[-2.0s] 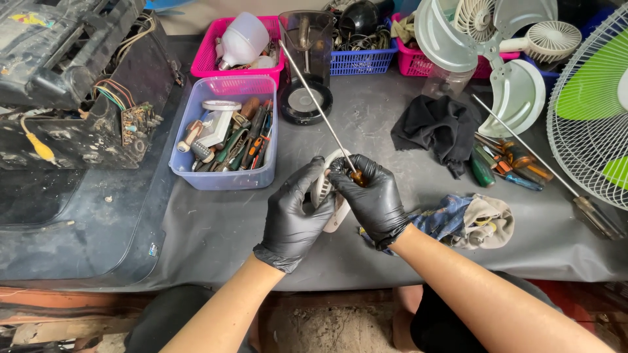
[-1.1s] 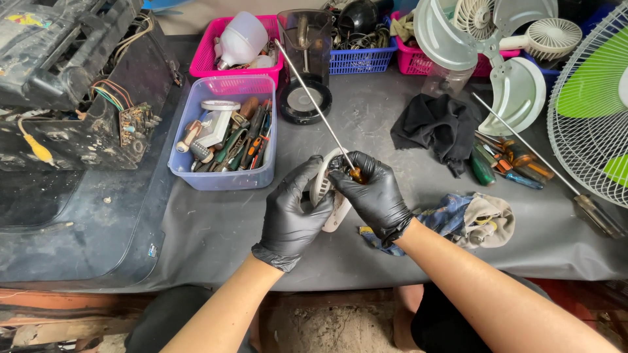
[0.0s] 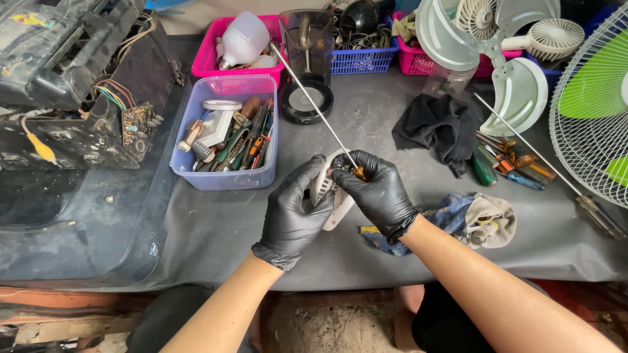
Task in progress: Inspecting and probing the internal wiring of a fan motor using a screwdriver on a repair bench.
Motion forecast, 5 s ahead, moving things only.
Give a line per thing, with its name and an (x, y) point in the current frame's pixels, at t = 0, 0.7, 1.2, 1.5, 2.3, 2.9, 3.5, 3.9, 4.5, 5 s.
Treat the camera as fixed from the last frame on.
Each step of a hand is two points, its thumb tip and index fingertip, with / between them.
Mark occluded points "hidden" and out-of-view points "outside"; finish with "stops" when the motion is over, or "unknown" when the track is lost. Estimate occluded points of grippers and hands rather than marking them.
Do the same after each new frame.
small white portable fan: (332, 186) (331, 186) (329, 185) (327, 183) (318, 176) (319, 177) (320, 178) (320, 178) (317, 177) (306, 172)
long orange-handled screwdriver: (325, 122) (325, 122) (325, 120) (334, 121) (397, 166) stops
left hand: (329, 193)/(323, 163) (329, 191)/(323, 160) (328, 187)/(319, 158) (315, 180)/(303, 153) (307, 172)/(293, 146) (309, 175)/(297, 147) (310, 176)/(298, 148) (311, 176)/(298, 148) (309, 176)/(295, 148) (304, 171)/(290, 145)
right hand: (321, 173)/(327, 167) (326, 172)/(331, 166) (327, 168)/(330, 163) (366, 163)/(353, 159) (440, 172)/(445, 171) (433, 173)/(442, 175) (432, 173)/(439, 172) (432, 173)/(441, 174) (429, 170)/(441, 175) (436, 178)/(439, 170)

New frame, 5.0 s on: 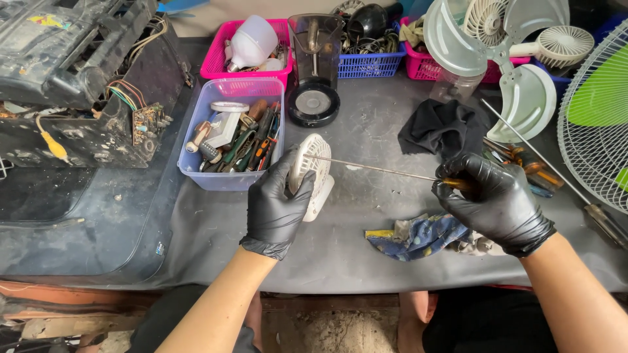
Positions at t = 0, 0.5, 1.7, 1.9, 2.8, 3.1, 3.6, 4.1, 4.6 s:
left hand: (310, 174)/(297, 148) (313, 177)/(311, 146) (316, 178)/(303, 153) stops
right hand: (442, 184)/(446, 176) (453, 182)/(453, 177) (462, 162)/(463, 174) (455, 173)/(463, 173) (460, 171)/(451, 173) (466, 171)/(466, 180) (467, 162)/(456, 178) (459, 169)/(448, 165) (459, 165)/(477, 198)

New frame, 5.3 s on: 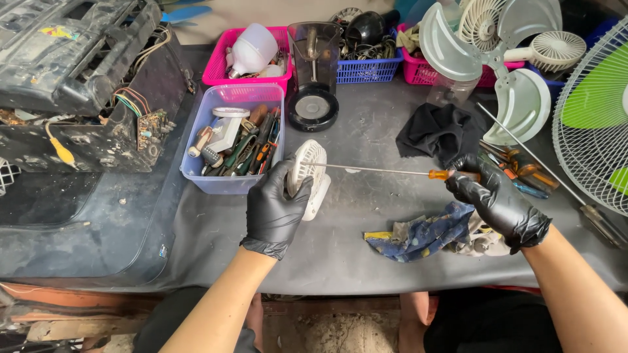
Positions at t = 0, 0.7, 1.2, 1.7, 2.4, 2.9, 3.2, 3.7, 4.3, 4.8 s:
long orange-handled screwdriver: (394, 171) (393, 172) (395, 173) (380, 175) (386, 178) (386, 176) (389, 177) (390, 172) (402, 174) (399, 179)
left hand: (308, 180)/(299, 160) (310, 181)/(299, 161) (312, 181)/(301, 164) (302, 177)/(287, 150) (309, 180)/(294, 152) (306, 178)/(291, 148) (306, 180)/(292, 148) (307, 177)/(299, 150) (314, 187)/(310, 159) (313, 187)/(306, 156)
right hand: (456, 179)/(449, 180) (447, 180)/(448, 182) (445, 172)/(437, 180) (422, 192)/(423, 188) (432, 189)/(430, 189) (434, 193)/(428, 182) (432, 183)/(428, 196) (430, 179)/(430, 181) (439, 178)/(439, 180) (445, 186)/(438, 186)

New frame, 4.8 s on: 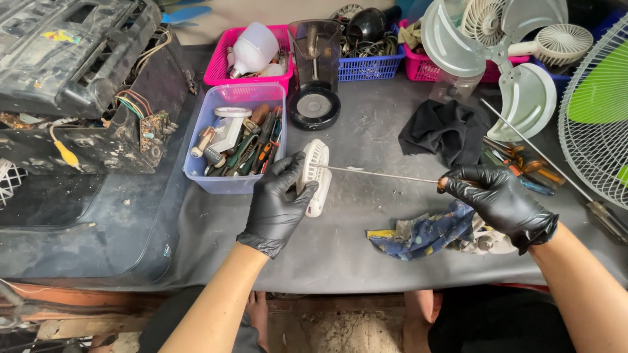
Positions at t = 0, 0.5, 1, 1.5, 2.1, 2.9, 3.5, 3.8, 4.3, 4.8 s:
long orange-handled screwdriver: (400, 177) (398, 183) (396, 180) (396, 176) (397, 179) (393, 175) (395, 182) (387, 176) stops
left hand: (314, 187)/(307, 156) (313, 185)/(304, 155) (308, 186)/(309, 161) (308, 186)/(307, 159) (308, 187)/(306, 158) (310, 181)/(304, 157) (312, 181)/(305, 155) (304, 177)/(296, 150) stops
right hand: (447, 184)/(441, 184) (436, 187)/(444, 203) (435, 187)/(435, 197) (444, 187)/(437, 181) (445, 192)/(435, 188) (436, 186)/(442, 195) (434, 186)/(438, 204) (435, 190)/(434, 184) (437, 192)/(432, 182) (437, 187)/(425, 193)

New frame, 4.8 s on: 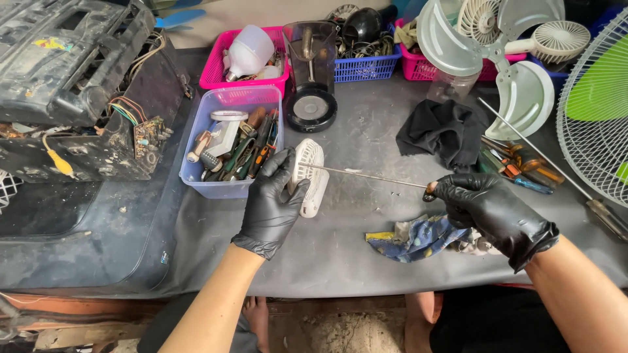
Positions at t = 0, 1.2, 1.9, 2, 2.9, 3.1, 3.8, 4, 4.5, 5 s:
long orange-handled screwdriver: (391, 180) (387, 180) (378, 172) (375, 178) (367, 183) (367, 177) (372, 184) (371, 182) (374, 180) (367, 190)
left hand: (306, 182)/(298, 154) (301, 180)/(292, 151) (300, 175)/(285, 148) (299, 174)/(283, 146) (296, 173)/(281, 144) (295, 171)/(280, 144) (297, 172)/(280, 141) (297, 172)/(281, 142) (295, 175)/(283, 152) (290, 175)/(282, 148)
right hand: (438, 189)/(426, 195) (430, 189)/(431, 201) (424, 185)/(421, 177) (419, 191)/(418, 180) (407, 196)/(404, 202) (411, 189)/(413, 181) (416, 196)/(415, 212) (416, 189)/(415, 211) (415, 189)/(419, 182) (402, 203)/(436, 229)

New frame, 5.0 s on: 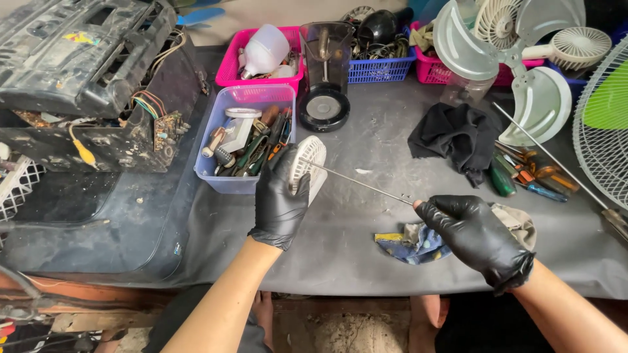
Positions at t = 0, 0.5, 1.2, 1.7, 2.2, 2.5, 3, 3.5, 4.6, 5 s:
right hand: (414, 203)/(448, 231) (430, 198)/(425, 208) (422, 204)/(419, 211) (425, 201)/(425, 202) (428, 199)/(432, 190) (424, 200)/(448, 224) (421, 200)/(418, 187) (422, 201)/(421, 194) (429, 197)/(429, 188) (423, 195)/(423, 212)

